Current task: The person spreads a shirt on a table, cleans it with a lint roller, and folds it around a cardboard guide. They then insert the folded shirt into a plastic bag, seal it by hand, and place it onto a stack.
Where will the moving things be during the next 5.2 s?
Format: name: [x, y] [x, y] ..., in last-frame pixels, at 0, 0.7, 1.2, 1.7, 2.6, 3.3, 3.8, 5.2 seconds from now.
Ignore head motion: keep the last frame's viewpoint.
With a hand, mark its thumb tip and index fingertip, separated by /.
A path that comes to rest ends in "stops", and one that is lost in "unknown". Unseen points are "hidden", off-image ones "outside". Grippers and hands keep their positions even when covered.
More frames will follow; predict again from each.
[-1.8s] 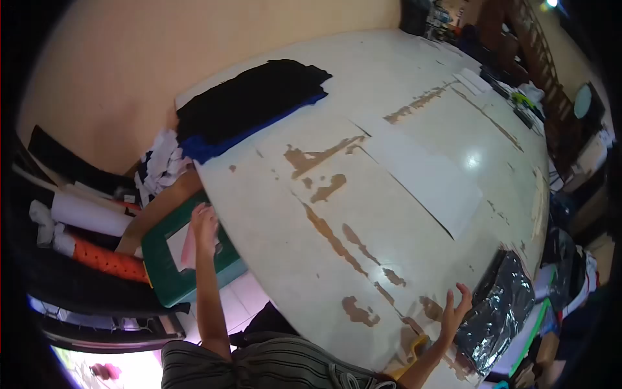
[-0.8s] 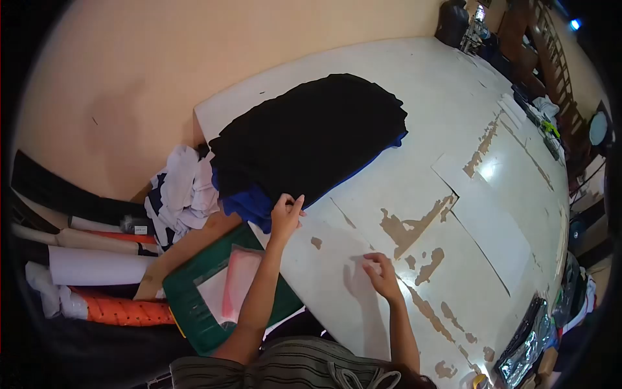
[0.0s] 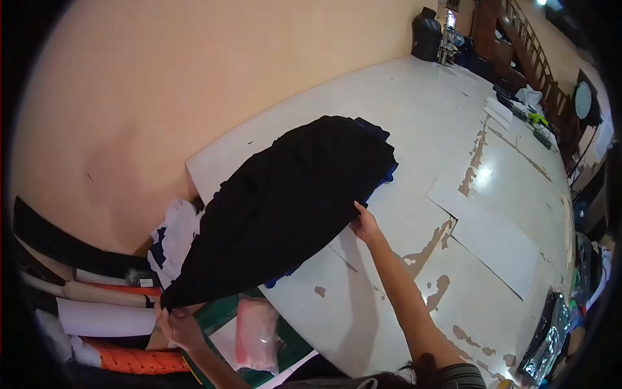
black T-shirt: [287, 204] outside [501, 350] [447, 347] [437, 347] [407, 369] [552, 359] [430, 316]
left hand: [165, 311]/[160, 294] [209, 347]/[221, 339] [465, 299]/[489, 306] [339, 339]/[335, 339] [414, 354]/[430, 318] [369, 384]/[377, 366] unknown

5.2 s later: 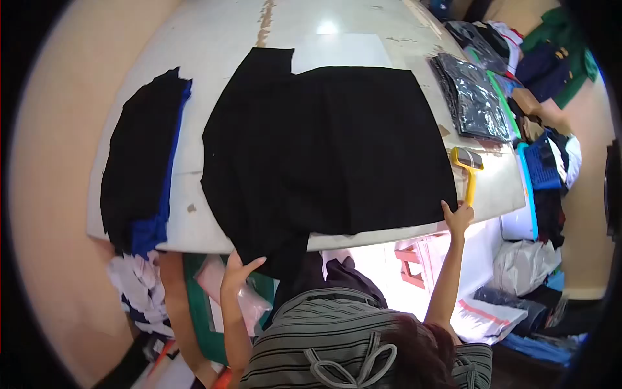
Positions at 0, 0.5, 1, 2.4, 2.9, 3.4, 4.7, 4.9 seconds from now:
yellow lint roller: [468, 168] [468, 168] [468, 168] [468, 168] [472, 165] [439, 185] [444, 207] [452, 181]
left hand: [263, 261]/[251, 238] [216, 251]/[200, 242] [247, 184]/[241, 185] [262, 175]/[250, 160] [402, 199]/[406, 178] [410, 210]/[414, 189] [208, 214]/[197, 223] [212, 215]/[201, 221]
right hand: [443, 204]/[459, 205] [454, 204]/[464, 198] [430, 181]/[436, 175] [416, 167]/[421, 152] [474, 179]/[480, 163] [442, 202]/[445, 183] [455, 224]/[453, 207] [470, 192]/[460, 180]

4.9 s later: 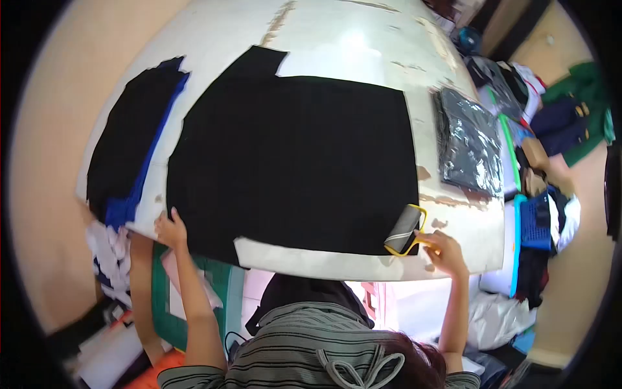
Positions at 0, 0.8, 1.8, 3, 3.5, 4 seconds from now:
yellow lint roller: [411, 233] [175, 196] [396, 187] [401, 174] [235, 136] [265, 134]
left hand: [172, 210]/[163, 213] [164, 226]/[160, 222] [167, 181]/[162, 186] stops
right hand: [428, 250]/[418, 236] [185, 197]/[173, 194] [415, 195]/[398, 184] [418, 184]/[404, 171] [247, 131]/[231, 132] [278, 132]/[261, 127]

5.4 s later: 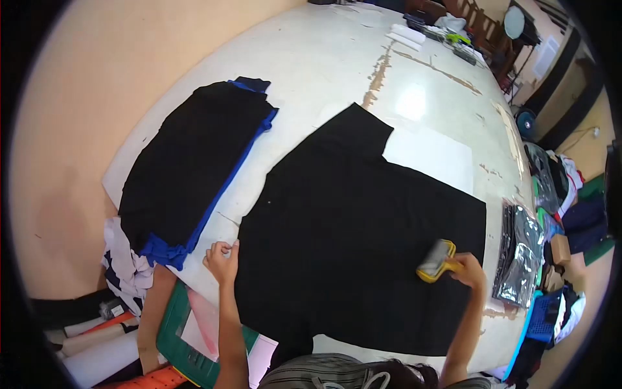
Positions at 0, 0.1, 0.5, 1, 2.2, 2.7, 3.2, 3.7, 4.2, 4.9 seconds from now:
yellow lint roller: [442, 263] [465, 289] [403, 215] [355, 164] [411, 202] [386, 305] [390, 173] [389, 335] [425, 215] [446, 341]
left hand: [236, 243]/[229, 250] [236, 243]/[229, 251] [236, 243]/[229, 250] [231, 245]/[227, 250] [334, 241]/[325, 223] [333, 242]/[324, 223] unknown
right hand: [453, 275]/[446, 260] [473, 301]/[468, 285] [418, 224]/[405, 210] [368, 169]/[357, 162] [410, 208]/[414, 196] [376, 318]/[380, 306] [382, 174]/[385, 164] [380, 348]/[386, 336] [422, 219]/[424, 205] [437, 352]/[442, 339]

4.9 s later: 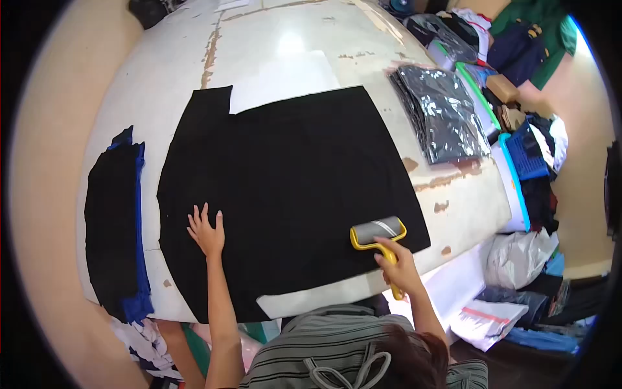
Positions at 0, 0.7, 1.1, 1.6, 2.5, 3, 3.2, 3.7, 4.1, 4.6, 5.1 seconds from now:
black T-shirt: [287, 194] [287, 194] [287, 194] [276, 193] [287, 382] [266, 175] [250, 175] [264, 208] [269, 207] [272, 204] [277, 207]
yellow lint roller: [381, 241] [374, 132] [452, 201] [454, 205] stops
left hand: [219, 214]/[205, 204] [217, 213]/[204, 205] [218, 215]/[204, 207] [196, 301]/[181, 302] [89, 236]/[88, 222] [129, 158]/[136, 150] [184, 225]/[167, 213] [203, 299]/[185, 289] [197, 259]/[185, 247] [202, 136]/[194, 125] [203, 119]/[201, 116]
right hand: [376, 259]/[375, 241] [380, 141]/[375, 130] [453, 213]/[453, 203] [412, 230]/[426, 219] [506, 218]/[511, 196] [369, 100]/[368, 96] [377, 174]/[379, 161] unknown

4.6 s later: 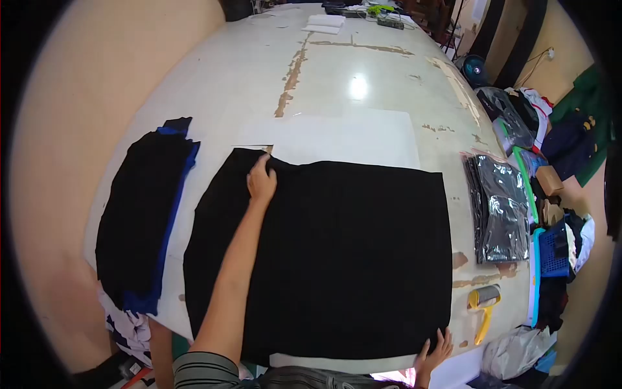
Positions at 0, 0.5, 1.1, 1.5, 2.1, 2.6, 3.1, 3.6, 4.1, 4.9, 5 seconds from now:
black T-shirt: [321, 261] [321, 261] [326, 257] [326, 257] [326, 257] [337, 264] stops
left hand: [272, 169]/[266, 153] [274, 147]/[272, 142] [294, 181]/[280, 160] [217, 299]/[200, 287] [217, 302]/[200, 289] [237, 310]/[219, 293] [303, 297]/[286, 278] [431, 341]/[431, 336] [227, 293]/[207, 288] unknown
right hand: [428, 342]/[440, 332] [430, 335]/[441, 324] [429, 337]/[441, 327] [428, 342]/[440, 332] [419, 356]/[428, 345] [425, 354]/[428, 351] [447, 331]/[456, 316] [422, 292]/[425, 275] [425, 237]/[427, 218] [448, 232]/[450, 216] [462, 264]/[469, 247]

